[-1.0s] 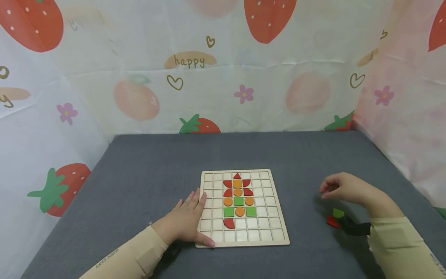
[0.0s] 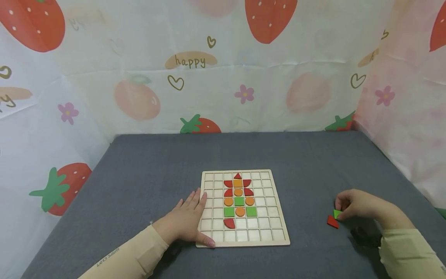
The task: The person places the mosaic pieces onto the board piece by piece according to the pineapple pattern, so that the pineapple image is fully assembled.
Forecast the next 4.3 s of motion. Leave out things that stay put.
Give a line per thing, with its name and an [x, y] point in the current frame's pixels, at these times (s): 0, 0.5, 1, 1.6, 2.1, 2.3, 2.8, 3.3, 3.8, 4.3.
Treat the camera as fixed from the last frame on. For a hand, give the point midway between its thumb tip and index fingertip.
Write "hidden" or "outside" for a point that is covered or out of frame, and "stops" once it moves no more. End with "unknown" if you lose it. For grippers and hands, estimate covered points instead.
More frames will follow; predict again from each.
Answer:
green square tile: [338, 214] [329, 205] [295, 195] [256, 210] [243, 217] [241, 221] stops
right hand: [327, 210] [319, 201] [286, 191] [253, 201] [240, 209] [238, 212] [237, 215] [238, 214] [235, 214] [234, 217]

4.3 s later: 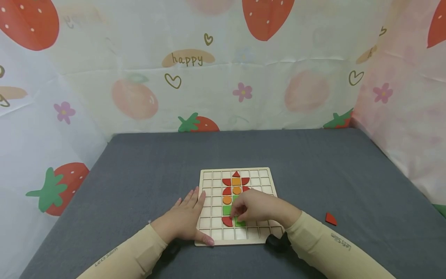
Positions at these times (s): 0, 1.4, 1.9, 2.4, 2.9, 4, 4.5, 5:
red quarter-circle tile: [331, 219] [331, 219] [331, 219] [331, 219] [330, 219] [319, 208] [284, 204] [256, 215]
right hand: [232, 215] [234, 210] [269, 196] [304, 197] [317, 208] [306, 208] [275, 199] [251, 206]

